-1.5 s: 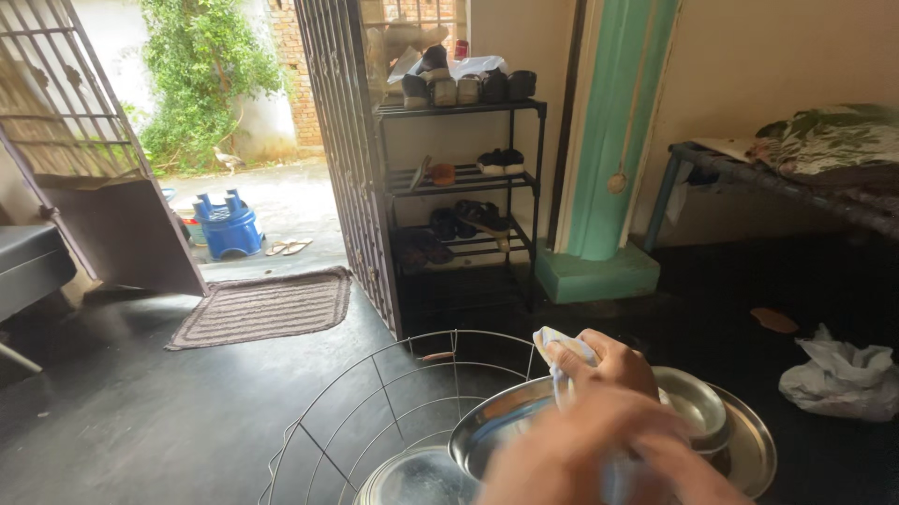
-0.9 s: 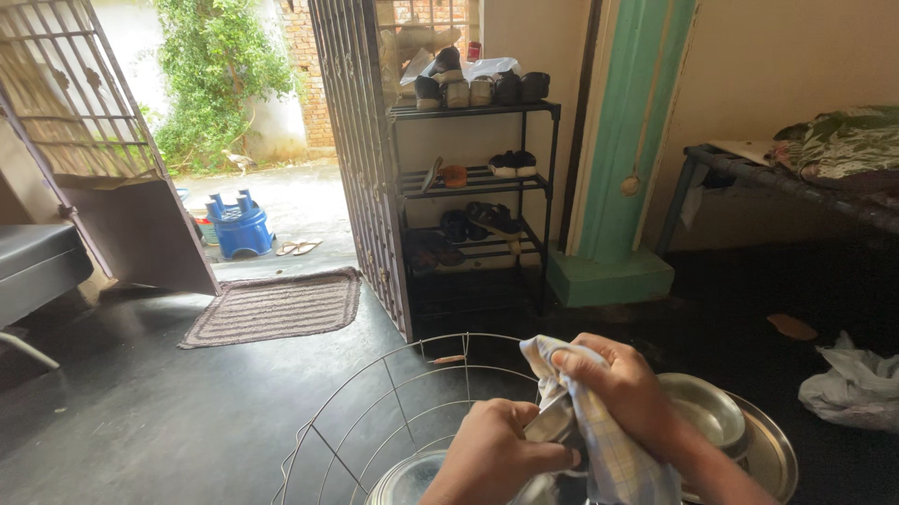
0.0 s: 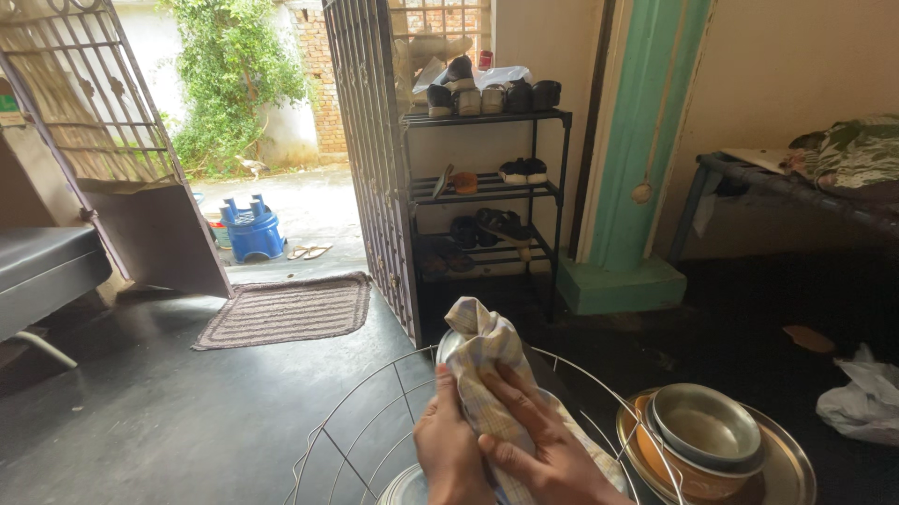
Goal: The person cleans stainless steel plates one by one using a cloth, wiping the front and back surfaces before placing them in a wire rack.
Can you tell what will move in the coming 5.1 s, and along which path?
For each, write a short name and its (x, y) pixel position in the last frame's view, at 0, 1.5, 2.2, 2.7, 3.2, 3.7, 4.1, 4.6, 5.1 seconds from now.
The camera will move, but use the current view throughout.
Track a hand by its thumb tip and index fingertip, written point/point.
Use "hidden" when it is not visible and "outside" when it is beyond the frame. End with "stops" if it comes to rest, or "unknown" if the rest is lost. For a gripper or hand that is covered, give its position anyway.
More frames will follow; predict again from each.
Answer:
round stainless steel plate: (452, 368) (560, 432) (574, 424) (569, 425) (550, 386) (456, 357) (543, 388) (486, 364) (512, 369)
checkered wiping cloth: (492, 379) (598, 429) (628, 428) (622, 426) (624, 401) (502, 368) (579, 382) (525, 364) (566, 429)
left hand: (436, 371)/(479, 385) (580, 466)/(559, 450) (568, 460)/(541, 452) (567, 469)/(562, 460) (535, 388)/(539, 379) (467, 355)/(493, 377) (551, 364)/(550, 388) (503, 361)/(516, 398) (541, 359)/(551, 391)
right hand: (490, 435)/(490, 372) (572, 368)/(558, 386) (609, 343)/(591, 379) (581, 352)/(571, 371) (636, 331)/(620, 336) (509, 406)/(495, 362) (571, 349)/(569, 326) (535, 389)/(523, 361) (567, 385)/(539, 387)

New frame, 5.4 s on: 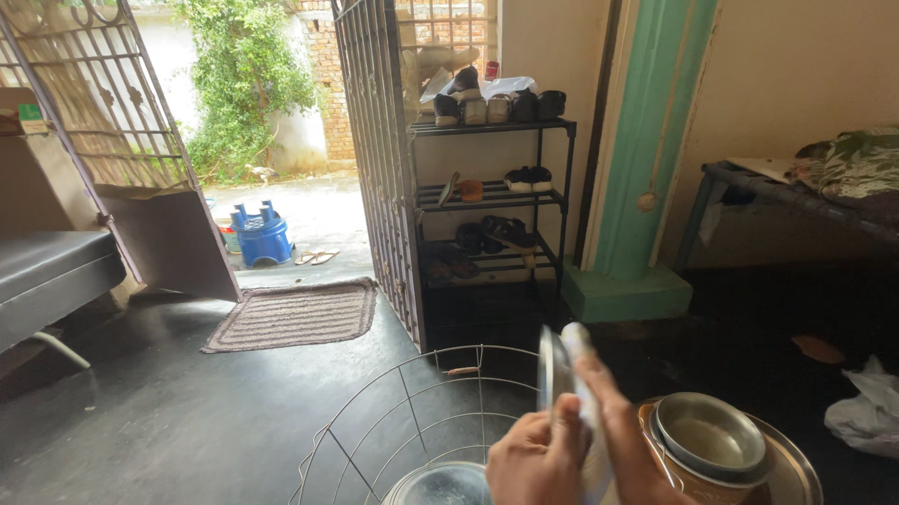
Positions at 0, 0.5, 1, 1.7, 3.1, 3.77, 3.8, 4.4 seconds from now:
round stainless steel plate: (553, 390) (569, 459) (600, 430) (545, 488) (576, 470) (534, 460) (528, 457) (618, 439)
checkered wiping cloth: (584, 393) (609, 481) (664, 454) (593, 470) (631, 462) (571, 458) (567, 458) (653, 380)
left hand: (565, 393)/(567, 423) (583, 490)/(556, 479) (586, 475)/(573, 460) (450, 359)/(428, 351) (583, 452)/(577, 457) (521, 427)/(523, 421) (517, 422)/(514, 419) (563, 391)/(578, 397)
right hand: (594, 370)/(568, 372) (559, 396)/(557, 420) (632, 349)/(626, 398) (546, 412)/(558, 432) (623, 367)/(632, 386) (549, 409)/(558, 378) (541, 421)/(551, 383) (646, 395)/(670, 342)

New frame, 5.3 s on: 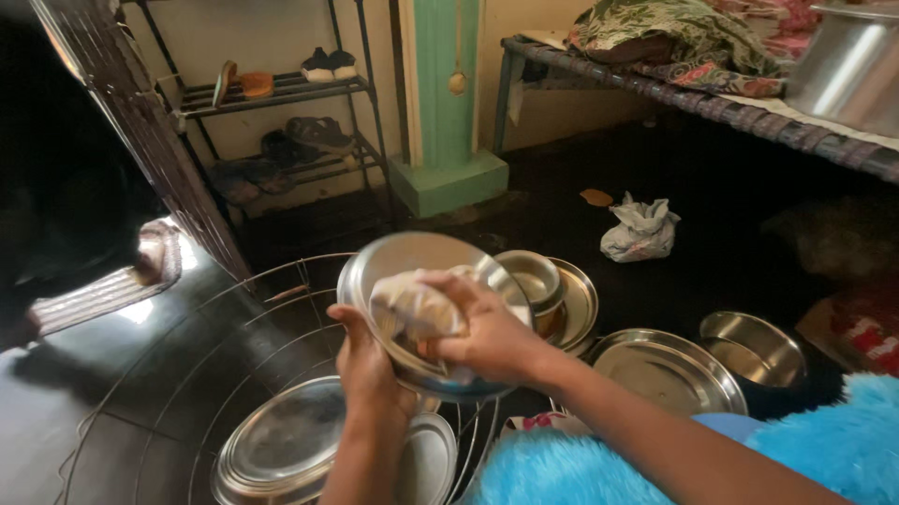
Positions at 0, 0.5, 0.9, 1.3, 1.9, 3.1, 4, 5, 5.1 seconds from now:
round stainless steel plate: (433, 316) (442, 362) (427, 355) (433, 349) (431, 351) (429, 341) (455, 361) stops
checkered wiping cloth: (414, 306) (404, 356) (453, 312) (413, 321) (413, 320) (386, 396) (425, 347) (471, 327) (480, 333)
left hand: (332, 309)/(390, 299) (334, 365)/(389, 353) (322, 366)/(379, 348) (328, 359)/(385, 350) (336, 353)/(379, 350) (312, 327)/(380, 315) (358, 349)/(400, 334) (340, 350)/(403, 334) (342, 348)/(403, 332)
right hand: (432, 341)/(433, 272) (415, 405)/(395, 337) (424, 350)/(426, 291) (404, 364)/(389, 311) (409, 363)/(397, 308) (415, 412)/(352, 364) (416, 394)/(409, 332) (448, 361)/(440, 313) (455, 371)/(450, 316)

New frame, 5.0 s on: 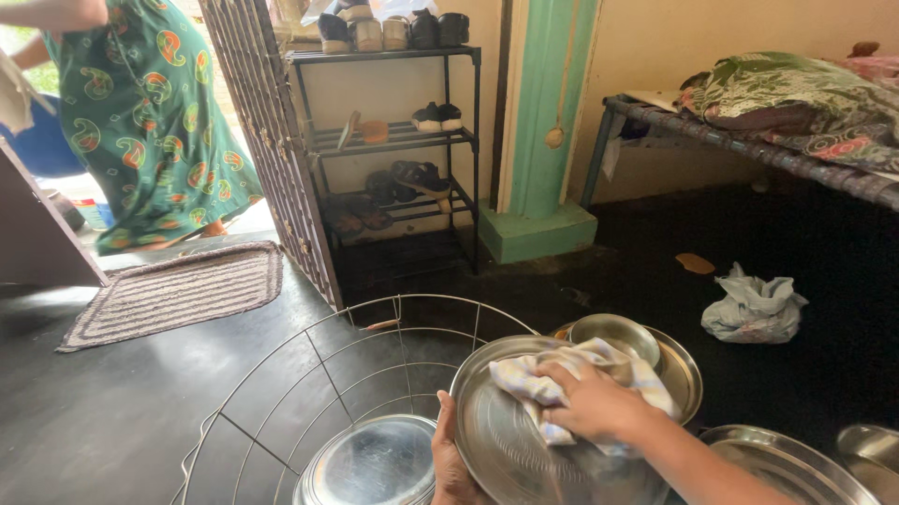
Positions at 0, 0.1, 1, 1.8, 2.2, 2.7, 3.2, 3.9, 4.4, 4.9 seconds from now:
checkered wiping cloth: (569, 386) (577, 393) (491, 413) (552, 405) (586, 307) (568, 426) (484, 421) (476, 429) (514, 423) (567, 429)
right hand: (543, 418)/(535, 366) (550, 430)/(544, 370) (513, 472)/(491, 411) (547, 402)/(584, 359) (596, 346)/(599, 296) (541, 407)/(536, 378) (486, 455)/(476, 395) (489, 477)/(470, 416) (520, 491)/(507, 417) (538, 442)/(532, 387)

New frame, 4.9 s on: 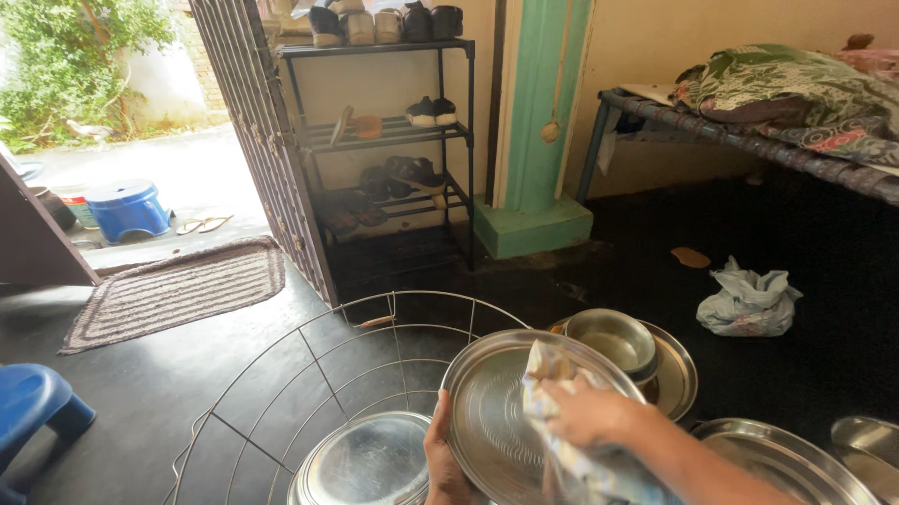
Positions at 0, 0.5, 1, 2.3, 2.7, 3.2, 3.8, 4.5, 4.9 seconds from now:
round stainless steel plate: (545, 421) (545, 423) (547, 422) (550, 421) (545, 424) (544, 423) (593, 396) (614, 360) (602, 314)
checkered wiping cloth: (569, 421) (570, 393) (557, 385) (522, 419) (567, 401) (562, 382) (581, 348) (566, 346) (558, 296)
left hand: (440, 393)/(489, 382) (441, 394)/(482, 383) (444, 392)/(493, 384) (440, 390)/(494, 386) (442, 391)/(490, 385) (449, 391)/(488, 385) (503, 346)/(548, 326) (491, 321)/(552, 299) (485, 283)/(544, 259)
right hand: (541, 434)/(534, 380) (544, 412)/(530, 364) (535, 415)/(527, 365) (549, 475)/(514, 417) (550, 422)/(533, 374) (538, 402)/(529, 359) (559, 370)/(560, 314) (591, 410)/(555, 324) (607, 374)/(549, 291)

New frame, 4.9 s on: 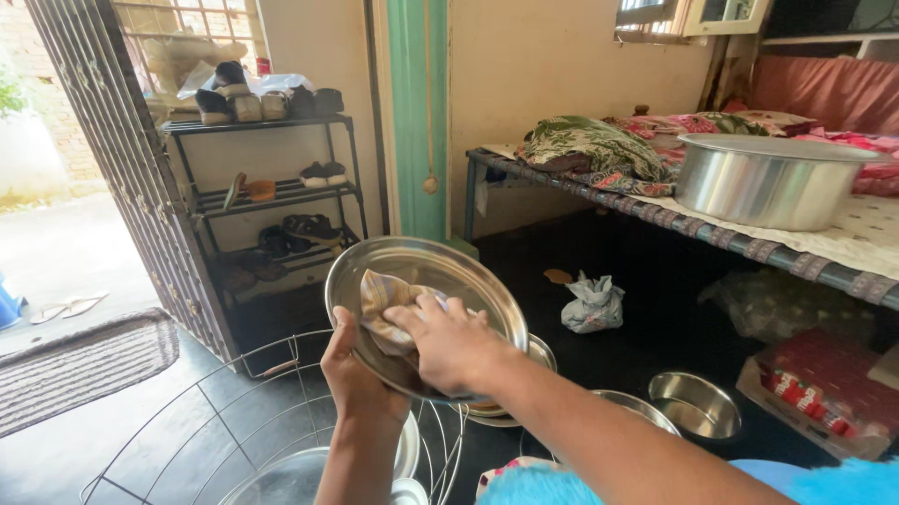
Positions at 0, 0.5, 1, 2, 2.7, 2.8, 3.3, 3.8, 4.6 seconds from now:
round stainless steel plate: (426, 320) (423, 334) (430, 340) (480, 351) (483, 360) (504, 364) (470, 350) (491, 348) (479, 348)
checkered wiping cloth: (396, 311) (393, 327) (411, 319) (456, 366) (460, 380) (460, 376) (459, 368) (501, 322) (487, 337)
left hand: (340, 308)/(384, 286) (332, 324)/(376, 299) (347, 337)/(381, 316) (406, 350)/(448, 337) (408, 365)/(449, 350) (423, 364)/(459, 356) (402, 356)/(451, 335) (423, 344)/(461, 320) (410, 345)/(452, 324)
right hand: (432, 360)/(392, 310) (426, 371)/(384, 324) (419, 347)/(406, 310) (467, 405)/(448, 374) (472, 416)/(447, 390) (472, 405)/(446, 381) (478, 395)/(458, 367) (494, 350)/(485, 316) (491, 370)/(477, 339)

